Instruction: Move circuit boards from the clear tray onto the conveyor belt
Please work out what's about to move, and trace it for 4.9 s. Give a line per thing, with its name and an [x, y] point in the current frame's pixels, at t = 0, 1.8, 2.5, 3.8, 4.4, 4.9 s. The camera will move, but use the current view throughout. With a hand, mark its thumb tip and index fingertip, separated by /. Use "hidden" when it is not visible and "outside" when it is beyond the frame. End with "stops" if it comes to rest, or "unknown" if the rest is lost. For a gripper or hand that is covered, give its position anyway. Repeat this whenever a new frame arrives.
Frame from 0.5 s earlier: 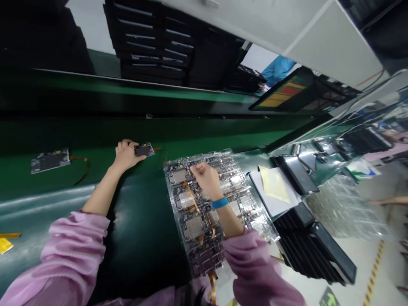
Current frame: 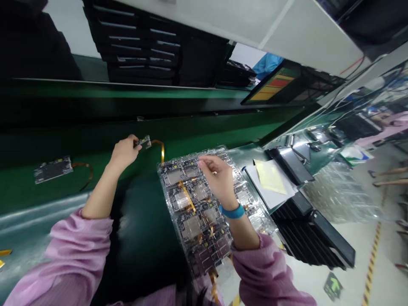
circuit board with orange ribbon cable: [142, 143] [195, 170] hidden [193, 169] stops
circuit board with orange ribbon cable: [53, 169] [94, 159] [168, 180] [176, 175] stops
circuit board with orange ribbon cable: hidden hidden hidden [29, 182] [39, 176] [47, 172]
left hand: [141, 147]/[140, 143] [94, 166]/[85, 154] [167, 181]/[159, 157] [175, 183]/[175, 168] [168, 178]/[166, 164] [65, 169]/[54, 160]
right hand: [200, 161]/[198, 159] [189, 170]/[194, 165] [185, 174]/[184, 178] [225, 157]/[227, 159] [228, 164]/[225, 152] [255, 166]/[259, 154]

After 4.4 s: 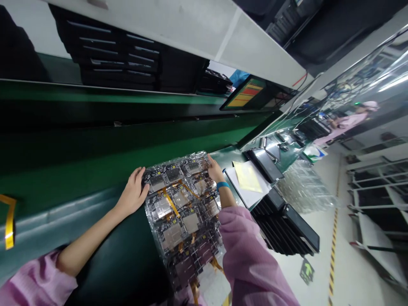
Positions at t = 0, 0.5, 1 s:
left hand: [147, 184]/[144, 169] [17, 183]/[1, 173] [6, 187]/outside
right hand: [208, 165]/[206, 154] [229, 167]/[233, 155] [252, 233]/[247, 228]

